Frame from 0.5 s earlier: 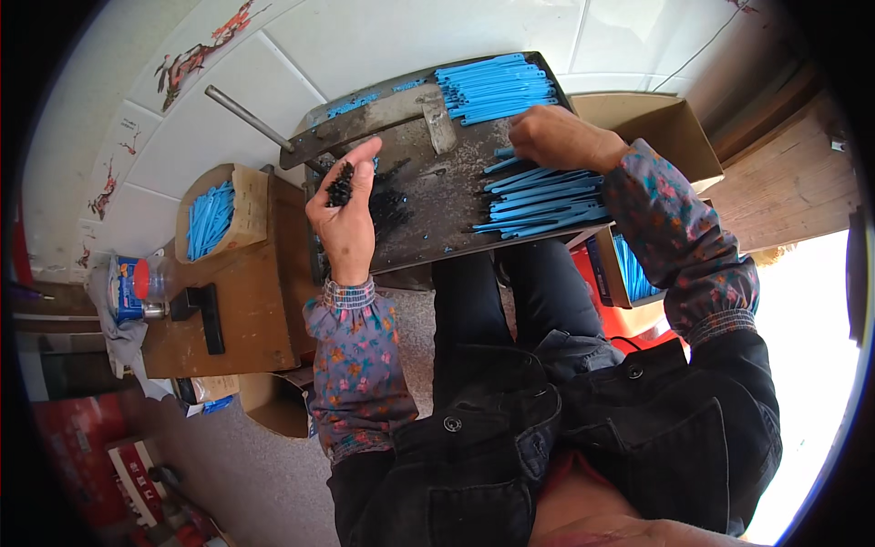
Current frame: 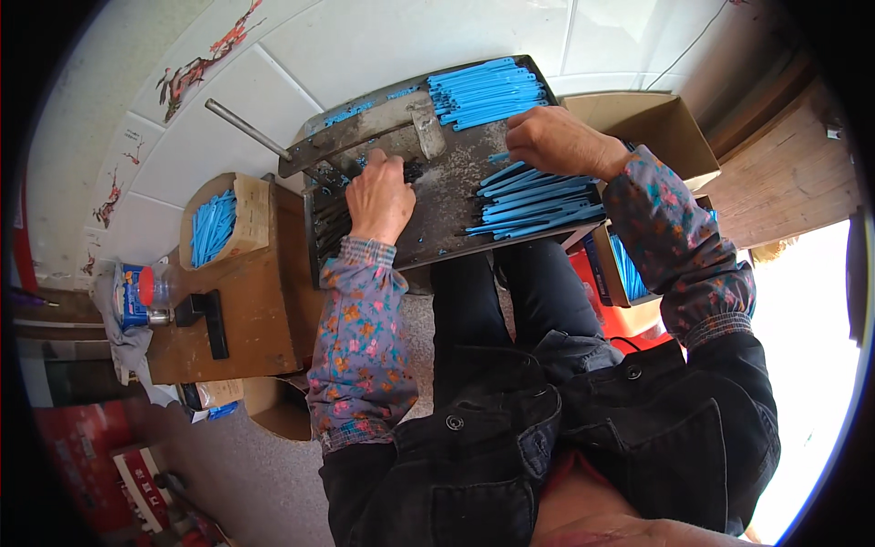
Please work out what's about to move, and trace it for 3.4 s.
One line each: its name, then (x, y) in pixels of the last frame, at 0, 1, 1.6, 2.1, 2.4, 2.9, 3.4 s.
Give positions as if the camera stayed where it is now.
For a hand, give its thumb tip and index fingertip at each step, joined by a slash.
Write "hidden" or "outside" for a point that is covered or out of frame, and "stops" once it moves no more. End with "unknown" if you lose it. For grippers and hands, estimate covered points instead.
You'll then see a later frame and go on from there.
bundle of thin black rods: (407, 171) (390, 155) (400, 158) (393, 152) stops
blue plastic tube: (502, 157) (468, 145) (480, 150) (480, 150) hidden hidden hidden
blue plastic tube: hidden hidden (467, 122) (445, 120) (525, 156) hidden hidden
blue plastic tube: hidden hidden hidden hidden hidden (450, 123) (495, 140)
left hand: (405, 178)/(396, 166) (421, 138)/(423, 135) (423, 146)/(425, 140) (418, 137)/(423, 141) stops
right hand: (516, 155)/(521, 150) (494, 138)/(493, 136) (497, 138)/(496, 134) (452, 131)/(456, 131) (485, 127)/(489, 127) (469, 134)/(468, 121) (481, 120)/(479, 118)

